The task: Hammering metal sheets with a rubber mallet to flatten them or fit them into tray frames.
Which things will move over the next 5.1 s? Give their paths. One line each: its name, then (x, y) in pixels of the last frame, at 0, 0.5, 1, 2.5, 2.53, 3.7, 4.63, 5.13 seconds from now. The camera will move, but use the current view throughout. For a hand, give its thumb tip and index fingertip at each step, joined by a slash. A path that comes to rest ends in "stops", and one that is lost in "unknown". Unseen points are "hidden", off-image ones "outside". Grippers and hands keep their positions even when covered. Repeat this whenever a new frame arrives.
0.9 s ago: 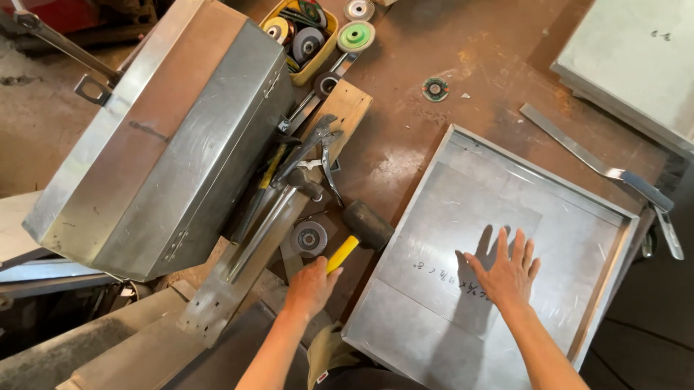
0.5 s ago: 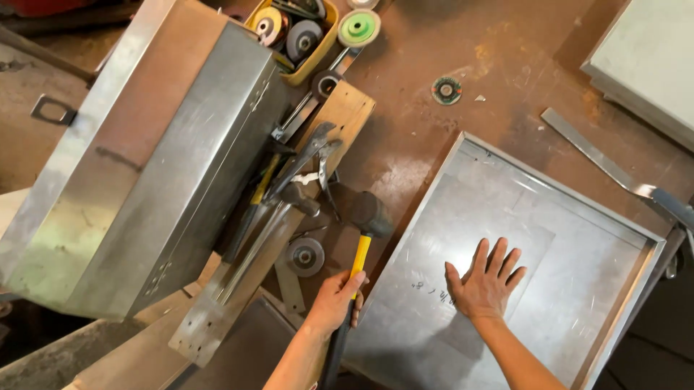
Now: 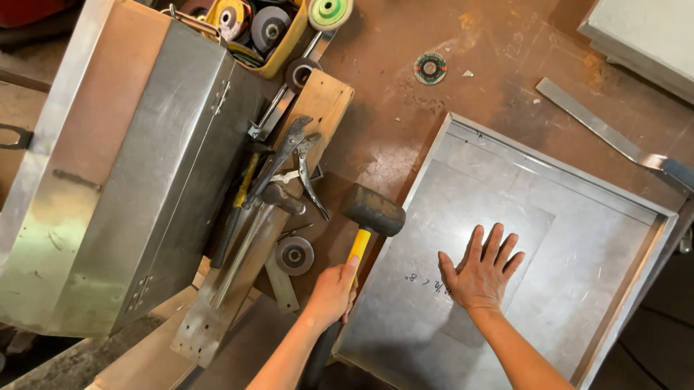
rubber mallet with yellow handle: (363, 236) (412, 210) (326, 240) (380, 228) (369, 225) (255, 328) hidden hidden
small flat metal sheet with writing: (471, 253) (471, 253) (471, 253) (471, 253) (471, 253) (462, 235) (338, 157) (284, 134)
left hand: (354, 257)/(355, 287) (396, 242)/(387, 260) (328, 256)/(335, 288) (366, 238)/(368, 272) (361, 240)/(363, 274) (256, 360)/(268, 387) unknown
right hand: (443, 255)/(485, 226) (442, 254)/(483, 226) (445, 249)/(485, 221) (451, 251)/(492, 223) (451, 251)/(492, 223) (502, 272)/(539, 278) (317, 155)/(333, 169) (218, 153)/(243, 151)

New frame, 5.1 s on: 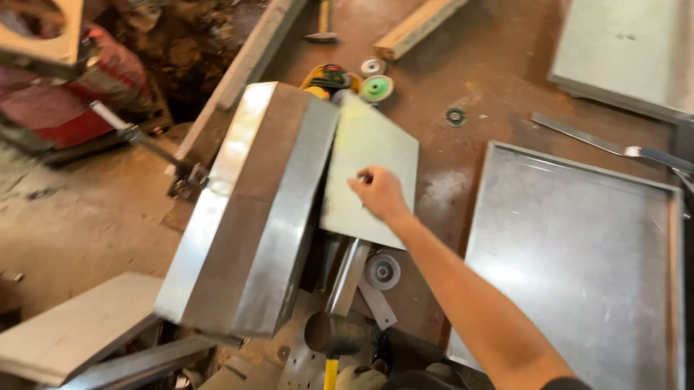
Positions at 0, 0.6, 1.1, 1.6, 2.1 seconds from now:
rubber mallet with yellow handle: hidden (356, 333) (368, 346) (374, 346) (372, 342)
small flat metal sheet with writing: (371, 175) (385, 196) stops
large shallow steel tray: (575, 271) (552, 277) (635, 262) (632, 234) (642, 228)
right hand: (351, 186)/(363, 184) outside (687, 386)/outside outside outside

